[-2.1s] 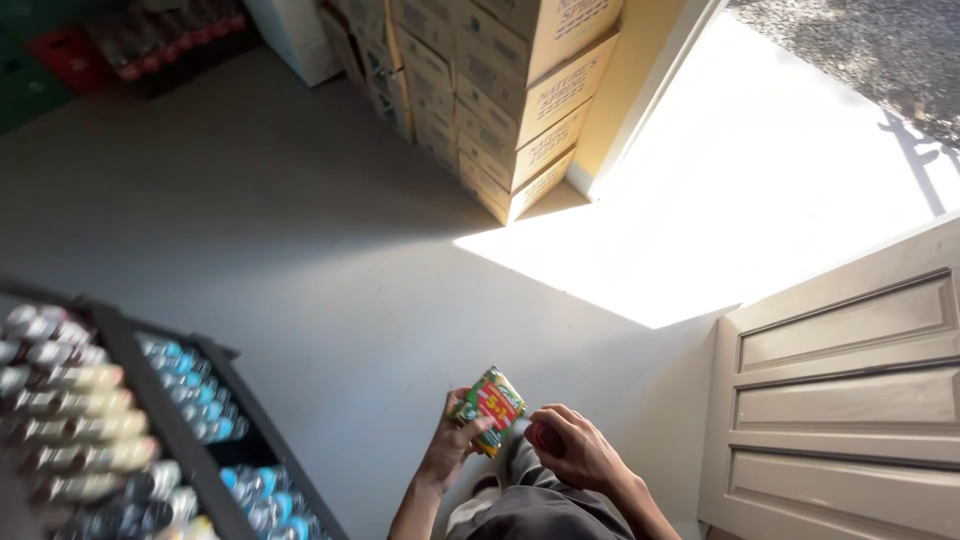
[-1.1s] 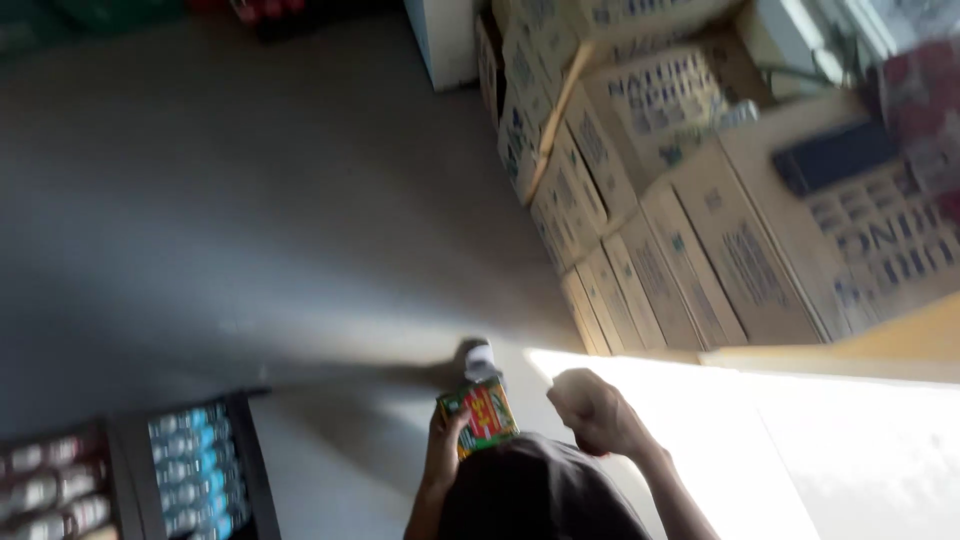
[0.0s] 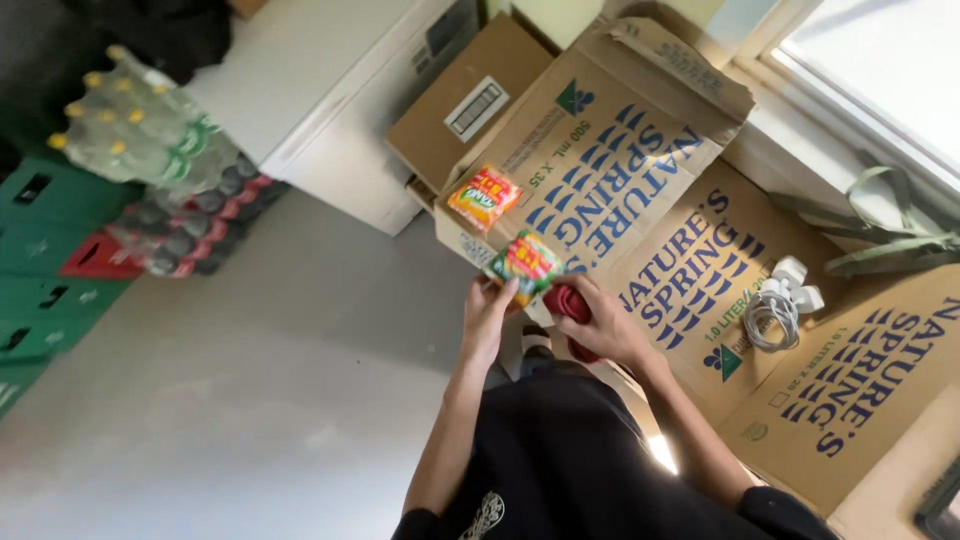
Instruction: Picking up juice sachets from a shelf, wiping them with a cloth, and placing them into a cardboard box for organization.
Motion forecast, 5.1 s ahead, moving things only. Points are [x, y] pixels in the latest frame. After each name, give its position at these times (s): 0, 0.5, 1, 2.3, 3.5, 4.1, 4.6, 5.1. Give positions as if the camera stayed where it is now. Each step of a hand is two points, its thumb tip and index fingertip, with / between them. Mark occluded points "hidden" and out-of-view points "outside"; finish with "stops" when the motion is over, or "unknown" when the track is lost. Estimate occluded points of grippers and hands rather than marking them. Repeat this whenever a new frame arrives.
red rolled cloth: [570, 310] [519, 251] [544, 234] outside outside outside outside outside
green juice sachet pack: [526, 267] [521, 196] [521, 196] hidden hidden hidden hidden hidden
orange juice sachet pack: [483, 198] [482, 167] [516, 120] hidden hidden hidden hidden hidden
left hand: [510, 279]/[501, 271] [476, 209]/[459, 160] [521, 197]/[532, 161] outside outside outside outside outside
right hand: [555, 321]/[555, 283] [504, 256]/[514, 221] [535, 233]/[560, 202] outside outside outside outside outside

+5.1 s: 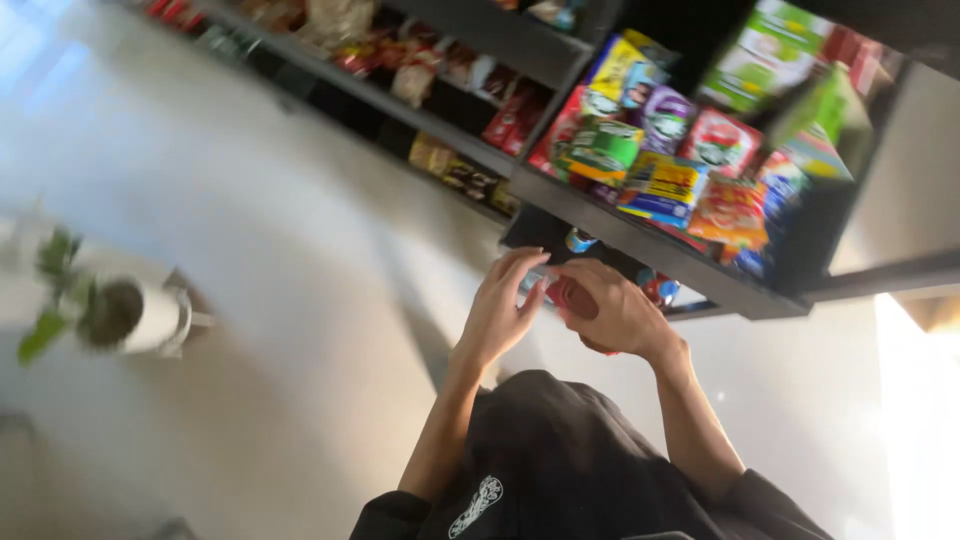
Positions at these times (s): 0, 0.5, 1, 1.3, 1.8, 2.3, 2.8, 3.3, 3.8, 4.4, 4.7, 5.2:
red rolled cloth: [574, 301] [591, 259] [644, 393] [743, 537] outside outside outside outside outside outside outside outside
green and yellow juice sachet pack: [603, 150] [604, 157] [630, 296] [699, 458] outside outside outside outside outside outside outside outside
left hand: [542, 288]/[544, 260] [610, 191]/[596, 147] [603, 286]/[627, 274] [687, 415]/[716, 436] outside outside outside outside outside outside outside outside
right hand: [561, 322]/[553, 274] [570, 256]/[602, 217] [624, 384]/[658, 354] [726, 520]/[755, 497] outside outside outside outside outside outside outside outside

